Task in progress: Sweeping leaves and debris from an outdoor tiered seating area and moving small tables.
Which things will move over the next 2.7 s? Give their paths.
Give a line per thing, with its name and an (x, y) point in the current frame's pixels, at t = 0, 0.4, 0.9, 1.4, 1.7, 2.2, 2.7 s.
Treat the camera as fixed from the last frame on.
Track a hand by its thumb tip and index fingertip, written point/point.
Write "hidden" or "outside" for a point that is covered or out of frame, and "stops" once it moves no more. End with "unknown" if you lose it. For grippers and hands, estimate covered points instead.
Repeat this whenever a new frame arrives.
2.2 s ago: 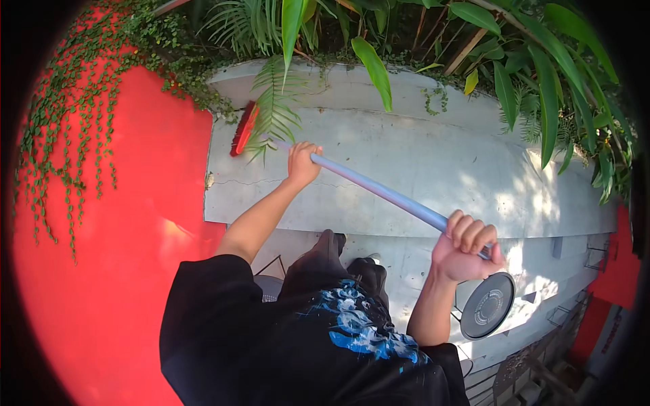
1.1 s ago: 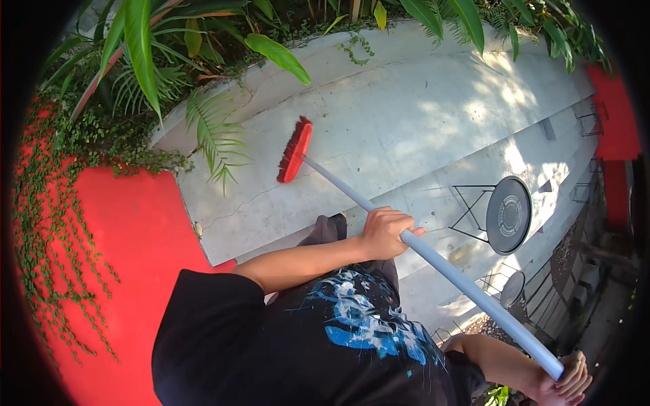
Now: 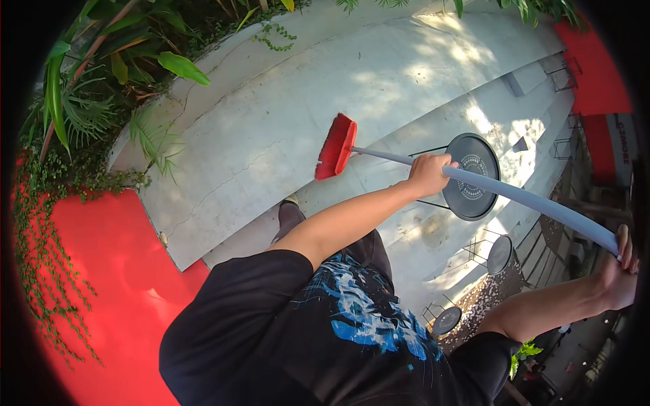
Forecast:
red broom with long grey handle: (452, 173) (426, 144) (385, 97) (460, 96) (411, 51) (507, 98) (490, 89)
left hand: (456, 168)/(441, 174) (427, 135)/(411, 146) (363, 98)/(356, 105) (460, 92)/(450, 98) (389, 60)/(379, 64) (493, 106)/(485, 109) (467, 95)/(460, 102)

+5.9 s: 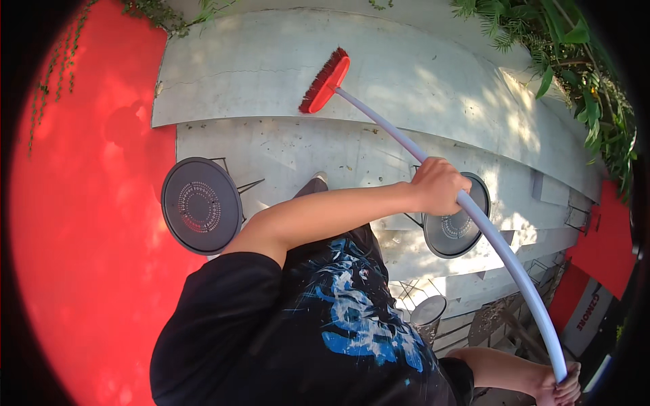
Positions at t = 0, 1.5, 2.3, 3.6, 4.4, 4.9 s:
red broom with long grey handle: (447, 183) (374, 190) (287, 217) (239, 166) (218, 95) (238, 49)
small round black metal table: (202, 206) (202, 206) (213, 183) (213, 189) (193, 143) (214, 79)
left hand: (457, 198)/(457, 197) (235, 246)/(237, 249) (178, 229)/(184, 222) (175, 227)/(175, 223) (122, 185)/(124, 182) (125, 102)/(128, 99)

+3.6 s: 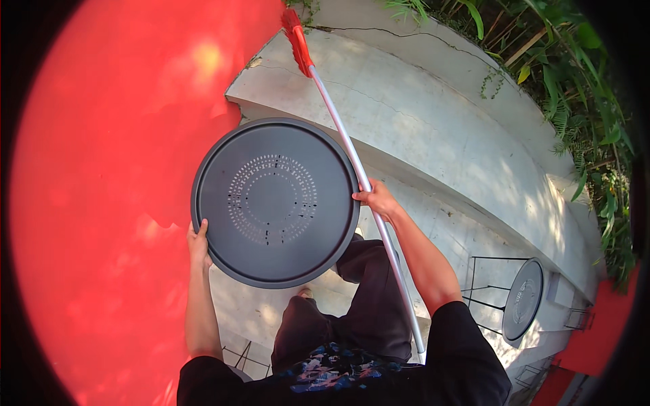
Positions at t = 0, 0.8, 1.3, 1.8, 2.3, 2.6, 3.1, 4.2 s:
red broom with long grey handle: (362, 178) (460, 62) (469, 46) (451, 47) (465, 51) (492, 32) (373, 39) (290, 201)
small round black metal table: (275, 202) (309, 124) (349, 82) (356, 73) (360, 74) (370, 73) stops
left hand: (204, 219)/(204, 214) (205, 68)/(209, 71) (277, 4)/(278, 8) outside/(304, 2) outside/(309, 2) outside/(308, 2) (259, 45)/(289, 48) (265, 180)/(264, 179)
right hand: (354, 194)/(362, 190) (451, 78)/(460, 74) (456, 52)/(464, 50) (439, 51)/(448, 51) (459, 58)/(463, 58) (493, 46)/(502, 51) (497, 89)/(517, 86) (553, 332)/(564, 270)

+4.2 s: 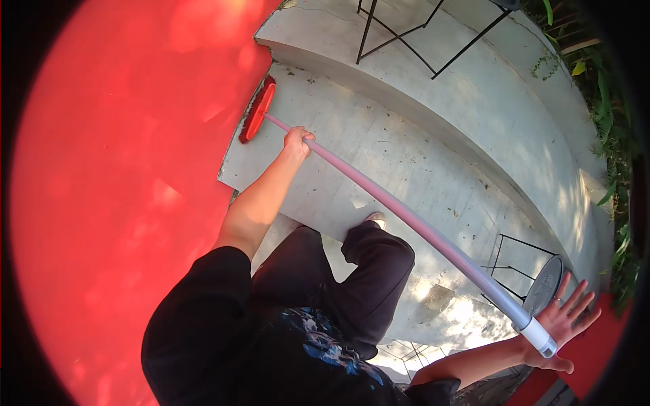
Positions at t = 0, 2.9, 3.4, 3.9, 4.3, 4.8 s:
red broom with long grey handle: (330, 158) (341, 157) (446, 270) (347, 267) (346, 270) (429, 346)
left hand: (302, 133)/(301, 133) (319, 125)/(308, 122) (438, 244)/(415, 225) (346, 241)/(340, 235) (327, 229)/(321, 225) (407, 302)/(390, 280)
right hand: (575, 360)/(598, 303) (549, 323)/(529, 311) unknown

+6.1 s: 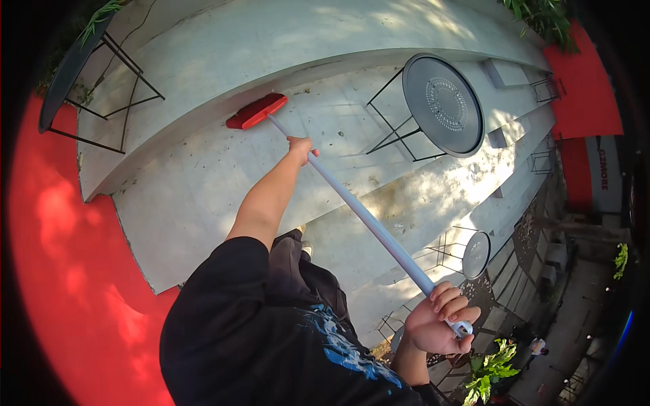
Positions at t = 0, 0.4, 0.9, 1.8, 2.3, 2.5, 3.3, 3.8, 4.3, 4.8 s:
red broom with long grey handle: (325, 173) (348, 160) (383, 231) (377, 228) (412, 247) (359, 179) (420, 193) (437, 189) (430, 254) (461, 243)
left hand: (307, 145)/(289, 138) (331, 138)/(311, 130) (378, 221)/(345, 207) (354, 210)/(326, 205) (407, 231)/(374, 220) (311, 152)/(285, 151) (385, 182)/(362, 170) (396, 158)/(375, 145) (385, 225)/(370, 212) (413, 203)/(403, 195)

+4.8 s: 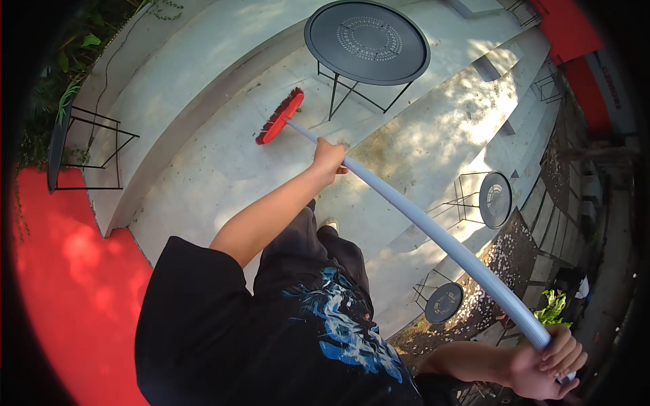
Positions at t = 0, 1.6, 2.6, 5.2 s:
red broom with long grey handle: (361, 171) (318, 214) (273, 249) (198, 276)
left hand: (346, 148)/(335, 145) (303, 187)/(298, 178) (317, 243)/(308, 235) (209, 253)/(204, 247)
right hand: (576, 384)/(560, 377) (589, 336)/(568, 332) unknown

